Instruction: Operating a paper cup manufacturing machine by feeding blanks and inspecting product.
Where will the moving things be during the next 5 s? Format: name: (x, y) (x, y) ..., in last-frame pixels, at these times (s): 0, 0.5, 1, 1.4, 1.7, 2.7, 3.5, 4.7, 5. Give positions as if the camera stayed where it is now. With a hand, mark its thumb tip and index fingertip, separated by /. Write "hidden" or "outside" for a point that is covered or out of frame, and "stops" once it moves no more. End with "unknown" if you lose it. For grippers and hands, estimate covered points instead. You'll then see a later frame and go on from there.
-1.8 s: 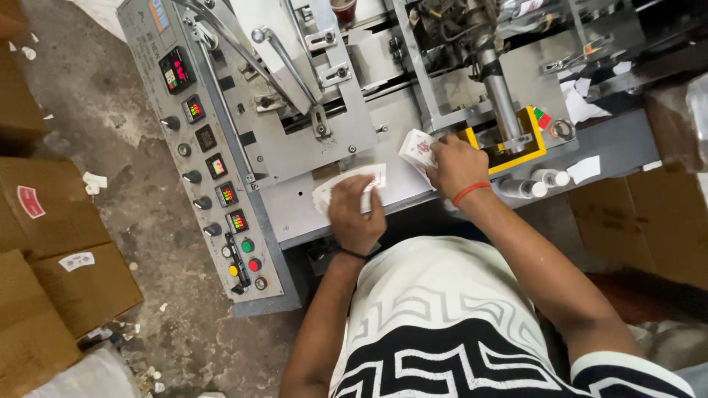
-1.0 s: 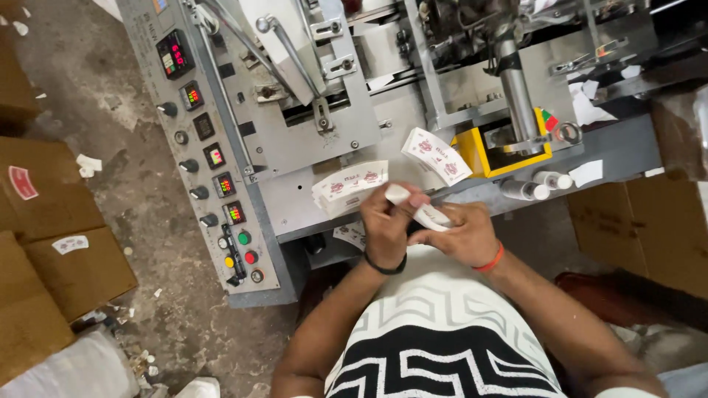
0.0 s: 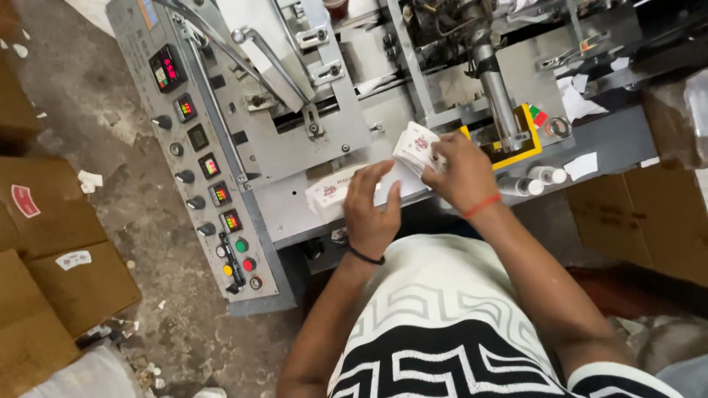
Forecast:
thick stack of paper cup blanks: (337, 190) (337, 190) (337, 190) (351, 188) (335, 193) (353, 203) (364, 214) (356, 215) (369, 201)
thin bundle of printed cup blanks: (423, 150) (431, 199) (354, 184) (350, 184) hidden hidden hidden hidden hidden
thin bundle of printed cup blanks: hidden (433, 153) (433, 153) (415, 149) (417, 151) (362, 182) hidden hidden hidden
left hand: (401, 183)/(389, 157) (443, 206)/(433, 181) (352, 186)/(336, 165) (336, 186)/(318, 177) (383, 182)/(370, 158) (358, 187)/(343, 165) (371, 231)/(354, 200) (380, 210)/(346, 170) (365, 207)/(341, 171)
right hand: (426, 173)/(436, 149) (429, 229)/(437, 185) (365, 204)/(377, 173) (397, 176)/(410, 155) (421, 171)/(434, 152) (373, 203)/(380, 167) (389, 228)/(363, 191) (365, 234)/(362, 159) (375, 210)/(377, 166)

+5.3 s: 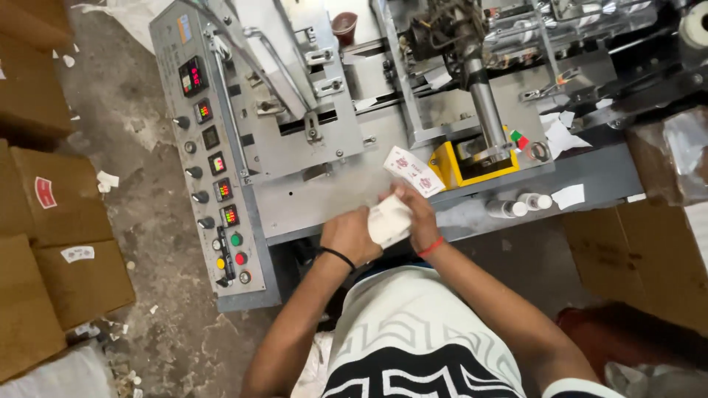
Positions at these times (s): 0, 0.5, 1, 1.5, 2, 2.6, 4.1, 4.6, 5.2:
thick stack of paper cup blanks: (388, 221) (402, 220) (393, 214) (392, 239) (355, 301) (406, 230) (336, 203) (349, 200) (349, 206)
left hand: (375, 243)/(364, 218) (407, 197)/(379, 173) (401, 191)/(393, 189) (387, 220)/(385, 221) (373, 261)/(376, 263) (406, 202)/(385, 173) (300, 201)/(300, 200) (349, 217)/(340, 193) (363, 220)/(339, 185)
right hand: (402, 194)/(391, 187) (413, 220)/(396, 213) (414, 205)/(402, 201) (420, 219)/(417, 189) (406, 230)/(369, 216) (396, 243)/(388, 231) (364, 219)/(352, 181) (370, 215)/(362, 178) (348, 236)/(353, 176)

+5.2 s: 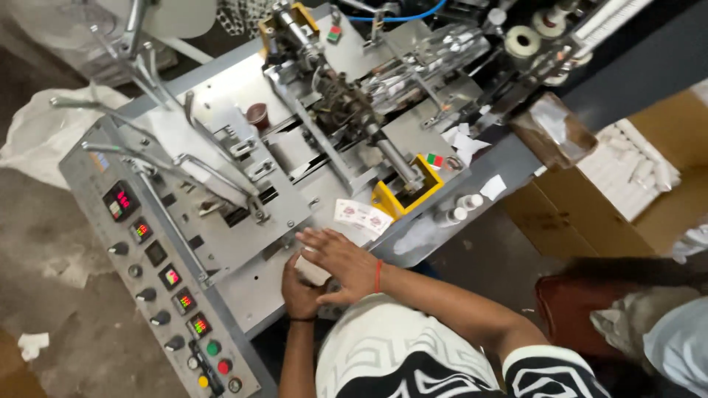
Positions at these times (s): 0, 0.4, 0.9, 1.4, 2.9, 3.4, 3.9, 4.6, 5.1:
thick stack of paper cup blanks: (314, 271) (303, 247) (195, 245) (122, 113) hidden hidden hidden hidden hidden
long stack of nested paper cups: (603, 28) (603, 28) hidden hidden outside outside outside (511, 51) (505, 40)
left hand: (333, 278)/(300, 254) (283, 257)/(257, 236) (193, 265)/(198, 241) (81, 99)/(118, 98) outside unknown
right hand: (321, 300)/(308, 244) (340, 278)/(331, 272) (367, 278)/(366, 255) (373, 289)/(370, 271) (603, 64)/(622, 41) (575, 66)/(574, 47) (643, 7)/outside (494, 59)/(499, 46) (457, 111)/(447, 91)

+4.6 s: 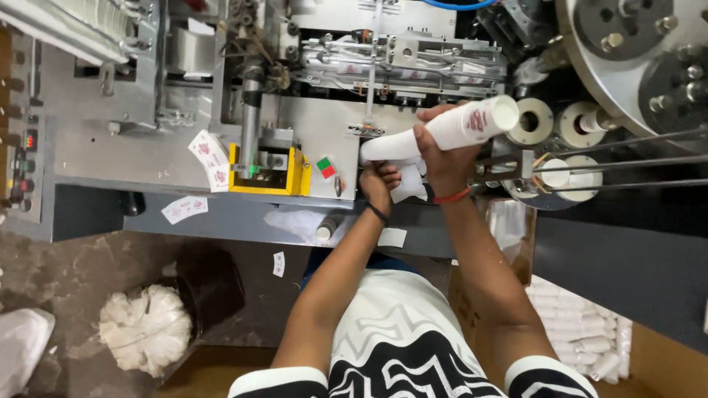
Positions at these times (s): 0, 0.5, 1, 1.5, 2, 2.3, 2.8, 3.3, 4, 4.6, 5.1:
long stack of nested paper cups: (442, 130) (388, 112) (384, 110) (467, 192) (481, 223) (496, 217) hidden hidden hidden hidden hidden
short stack of nested paper cups: hidden hidden hidden hidden hidden (346, 231) (322, 227) (339, 217) (328, 226) (350, 223) (372, 179)
left hand: (366, 161)/(384, 161) (399, 210)/(394, 199) (370, 195)/(358, 173) (372, 216)/(398, 206) (390, 259)/(384, 220) (360, 247)/(348, 218) (336, 240)/(321, 214) (349, 229)/(334, 206) (344, 236)/(323, 217) (353, 236)/(347, 212) (366, 236)/(368, 223)
right hand: (423, 125)/(441, 114) (366, 149)/(377, 122) (368, 152)/(378, 124) (399, 256)/(409, 189) (409, 251)/(420, 210) (404, 229)/(425, 195) (353, 185)/(362, 172) (371, 216)/(379, 190) (364, 202)/(374, 182) (372, 229)/(369, 212) (369, 192)/(384, 167)

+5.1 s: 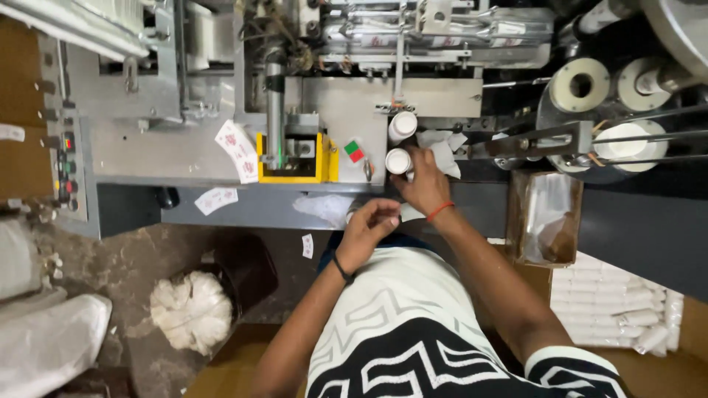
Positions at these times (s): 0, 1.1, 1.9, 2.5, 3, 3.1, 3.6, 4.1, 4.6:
single printed paper cup: hidden (373, 235) (403, 226) (380, 255) (382, 250) (380, 253) (384, 250) (376, 257) (374, 256)
bunch of crumpled paper scraps: (445, 155) (429, 150) (426, 187) (404, 225) (417, 217) (419, 219) (406, 213) (399, 230) (396, 228)
left hand: (394, 222)/(396, 208) (383, 223)/(386, 220) (410, 193)/(418, 184) (404, 228)/(407, 225) (403, 203)/(401, 210) (401, 201)/(409, 225) (403, 213)/(402, 212) (396, 227)/(403, 209) (392, 224)/(399, 208)
right hand: (396, 175)/(410, 149) (397, 160)/(419, 132) (418, 202)/(419, 196) (393, 249)/(391, 227) (413, 225)/(414, 225) (415, 226)/(415, 226) (397, 231)/(405, 218) (469, 171)/(473, 165) (459, 177)/(464, 175)

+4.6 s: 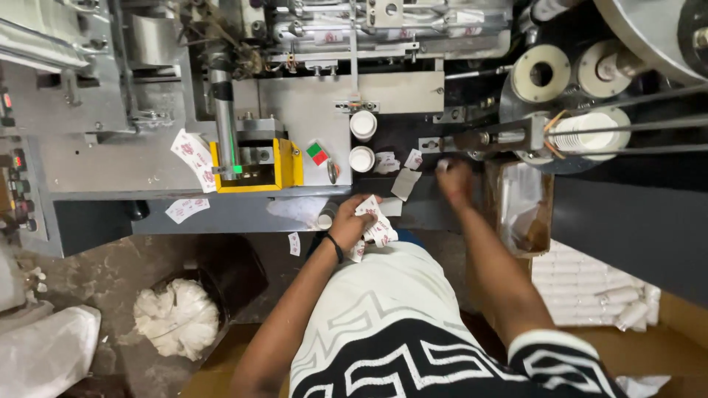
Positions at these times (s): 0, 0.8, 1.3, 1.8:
single printed paper cup: (357, 251) (349, 258) (370, 251) (350, 267)
bunch of crumpled paper scraps: (376, 222) (365, 228) (383, 220) (363, 238)
torn paper blank pieces: (405, 178) (382, 176) (373, 214) hidden
left hand: (373, 218)/(380, 201) (362, 224)/(365, 208) (378, 196)/(393, 199) (364, 228)/(367, 223)
right hand: (443, 164)/(448, 162) (399, 165)/(399, 158) (389, 214)/(391, 210) (400, 202)/(400, 195)

